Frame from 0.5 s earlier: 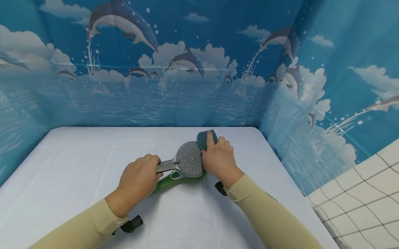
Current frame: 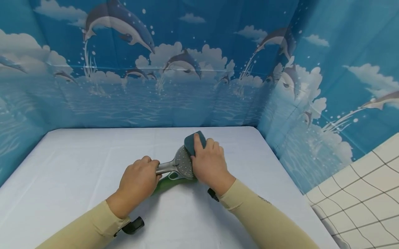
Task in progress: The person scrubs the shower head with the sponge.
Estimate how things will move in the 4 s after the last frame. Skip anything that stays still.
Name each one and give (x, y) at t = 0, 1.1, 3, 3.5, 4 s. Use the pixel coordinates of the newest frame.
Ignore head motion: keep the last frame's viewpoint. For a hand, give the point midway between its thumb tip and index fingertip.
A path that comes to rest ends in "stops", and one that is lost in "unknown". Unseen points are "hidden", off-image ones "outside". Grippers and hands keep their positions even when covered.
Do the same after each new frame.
silver-gray shower head: (180, 165) (176, 169) (174, 160) (169, 160) (169, 161)
teal sponge: (194, 142) (182, 151) (182, 145) (180, 148) (178, 151)
left hand: (164, 172) (174, 177) (169, 167) (166, 165) (165, 164)
right hand: (198, 147) (189, 153) (190, 147) unknown

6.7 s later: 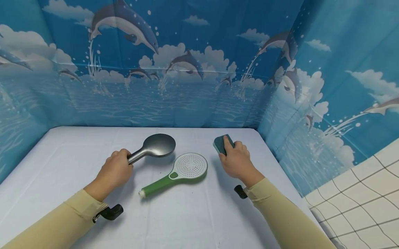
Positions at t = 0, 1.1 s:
silver-gray shower head: (152, 147) (149, 157)
teal sponge: (223, 145) (221, 163)
left hand: (136, 161) (137, 173)
right hand: (229, 145) (227, 165)

